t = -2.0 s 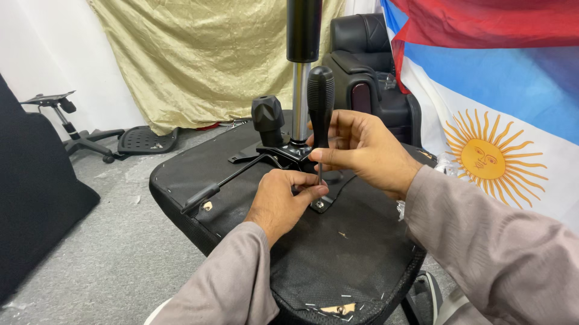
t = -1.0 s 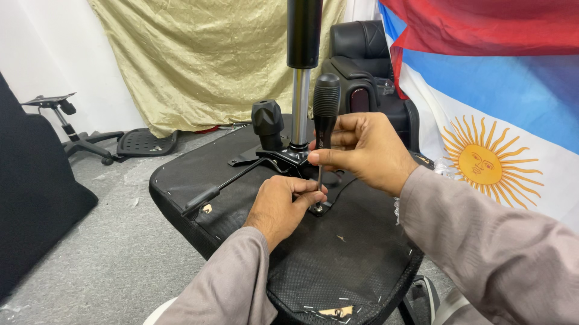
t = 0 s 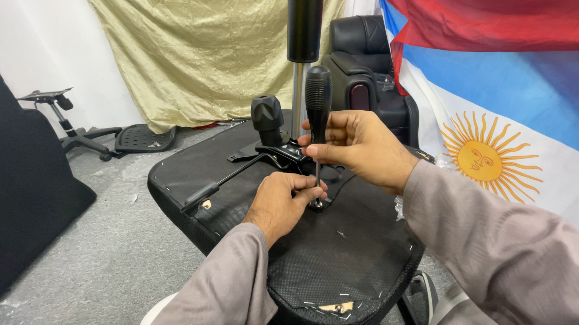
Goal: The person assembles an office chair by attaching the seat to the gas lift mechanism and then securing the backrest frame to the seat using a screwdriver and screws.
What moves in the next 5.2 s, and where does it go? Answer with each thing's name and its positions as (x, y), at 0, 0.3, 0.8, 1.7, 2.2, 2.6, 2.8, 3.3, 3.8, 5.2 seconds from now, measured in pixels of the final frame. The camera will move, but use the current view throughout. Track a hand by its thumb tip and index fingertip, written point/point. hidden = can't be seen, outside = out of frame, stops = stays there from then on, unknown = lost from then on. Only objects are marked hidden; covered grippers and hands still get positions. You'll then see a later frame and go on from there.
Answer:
black-handled screwdriver: (318, 123) (323, 123) (324, 110) (364, 186) (351, 188) (345, 187) (349, 176) (367, 184) (374, 185) (352, 163)
black chair seat with gas lift mechanism: (288, 212) (288, 212) (288, 212) (288, 212) (288, 212) (294, 196) (293, 193) (295, 192) (299, 203) (285, 214)
left hand: (321, 189)/(324, 190) (321, 189)/(324, 190) (320, 196)/(321, 186) (319, 195)/(316, 187) (322, 201)/(320, 195) (318, 226)/(304, 202) (335, 226)/(315, 204) (399, 265)/(358, 244) (294, 181)/(290, 180) (361, 172)/(339, 191)
right hand: (311, 149)/(302, 129) (319, 147)/(310, 133) (321, 135)/(314, 128) (388, 189)/(357, 170) (372, 194)/(353, 174) (360, 197)/(349, 178) (363, 188)/(352, 171) (380, 193)/(366, 181) (383, 197)/(373, 183) (370, 174)/(364, 164)

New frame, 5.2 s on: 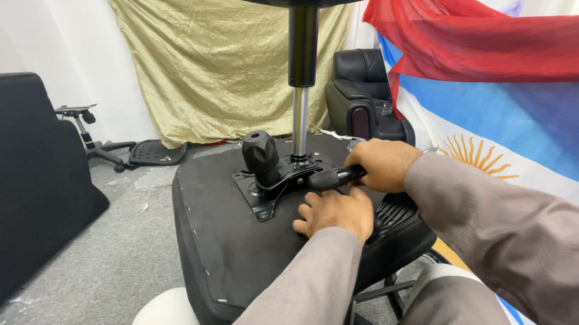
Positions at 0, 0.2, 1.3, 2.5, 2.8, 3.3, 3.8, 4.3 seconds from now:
black-handled screwdriver: (344, 176) (344, 173) (350, 188) (342, 191) (340, 198) (339, 197) (341, 184) (336, 153)
black chair seat with gas lift mechanism: (285, 217) (281, 225) (300, 228) stops
left hand: (351, 183)/(333, 201) (394, 189)/(352, 209) (349, 243)/(305, 214) (335, 220)/(327, 220) (333, 223)/(330, 218) (327, 223)/(327, 218) (330, 220)/(327, 215) (332, 216)/(334, 210)
right hand: (359, 185)/(354, 177) (362, 183)/(355, 175) (350, 206)/(356, 204) (334, 206)/(341, 214) (329, 219)/(341, 219) (326, 220)/(336, 211) (328, 197)/(343, 205) (331, 164)/(328, 139)

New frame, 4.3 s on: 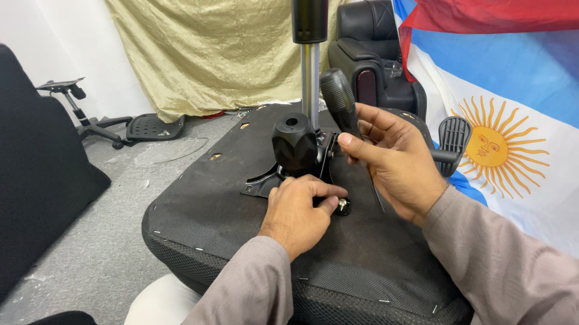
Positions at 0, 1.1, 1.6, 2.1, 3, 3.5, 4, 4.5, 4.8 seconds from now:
black-handled screwdriver: (349, 125) (351, 104) (345, 103) (339, 116) (353, 100) (352, 102) stops
left hand: (344, 200)/(346, 193) (344, 208)/(334, 205) (342, 205)/(333, 202) (346, 208)/(329, 200) (345, 203)/(340, 198) (342, 203)/(337, 198) (344, 205)/(333, 202) (343, 209)/(337, 196) (341, 206)/(337, 197)
right hand: (344, 139)/(339, 107) (346, 126)/(338, 108) (340, 128)/(334, 111) (335, 140)/(328, 122) (349, 125)/(343, 104) (346, 128)/(341, 105) (347, 123)/(342, 103) (348, 123)/(342, 104) (346, 126)/(340, 109)

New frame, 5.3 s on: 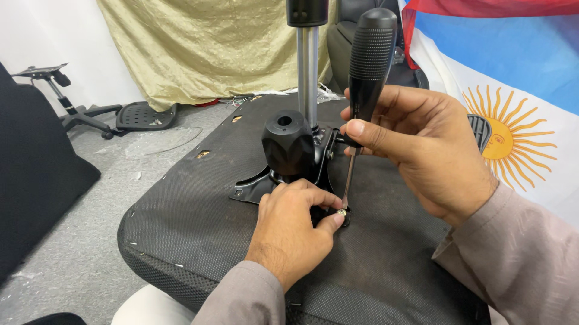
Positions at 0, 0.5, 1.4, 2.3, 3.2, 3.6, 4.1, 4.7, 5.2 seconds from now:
left hand: (346, 220)/(340, 208) (349, 226)/(340, 210) (347, 218)/(336, 213) (350, 224)/(334, 212) (345, 216)/(338, 213) (345, 219)/(339, 213) (346, 213)/(343, 208) (345, 221)/(330, 214) (343, 218)/(339, 214)

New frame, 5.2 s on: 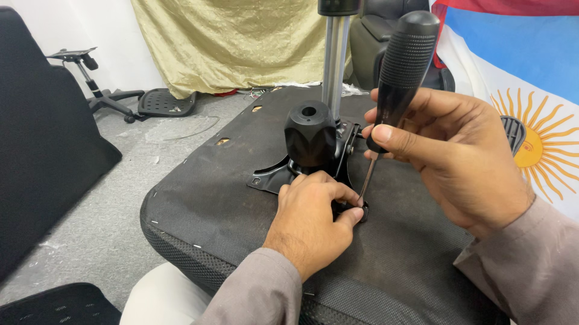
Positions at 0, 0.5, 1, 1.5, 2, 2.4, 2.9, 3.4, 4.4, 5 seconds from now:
black-handled screwdriver: (393, 104) (402, 98) (370, 152) (370, 158) stops
left hand: (362, 214)/(357, 210) (363, 214)/(358, 211) (361, 213)/(359, 208) (360, 208)/(357, 205) (368, 219)/(353, 205) (363, 213)/(359, 203) (364, 218)/(350, 207) (350, 212)/(353, 207) (363, 214)/(346, 207) (364, 216)/(354, 209)
right hand: (384, 132)/(378, 101) (405, 112)/(388, 98) (361, 165)/(354, 152) (368, 157)/(359, 157) (364, 159)/(356, 158) (362, 159)/(355, 159) (364, 158)/(355, 156) stops

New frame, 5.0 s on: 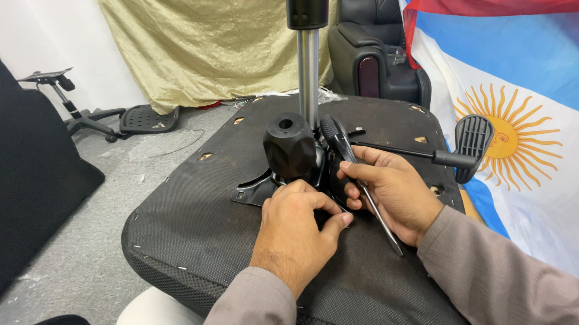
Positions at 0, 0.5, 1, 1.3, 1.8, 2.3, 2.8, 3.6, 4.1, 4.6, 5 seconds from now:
black-handled screwdriver: (351, 162) (351, 163) (351, 164) (351, 159) (353, 117) (349, 118) (349, 119) (345, 122) (340, 124) (362, 121) (340, 122)
left hand: (348, 223)/(338, 216) (342, 219)/(341, 212) (343, 219)/(341, 216) (338, 219)/(339, 214) (329, 222)/(335, 214) (331, 225)/(334, 218) (332, 226)/(335, 216) (340, 214)/(343, 201) (345, 205)/(347, 198) stops
right hand: (346, 163)/(338, 165) (345, 163)/(337, 165) (346, 164)/(339, 167) (356, 156)/(339, 151) (349, 141)/(339, 113) (344, 147)/(337, 116) (344, 150)/(335, 115) (340, 157)/(335, 121) (346, 146)/(319, 123) (352, 159)/(345, 129) (337, 157)/(323, 129)

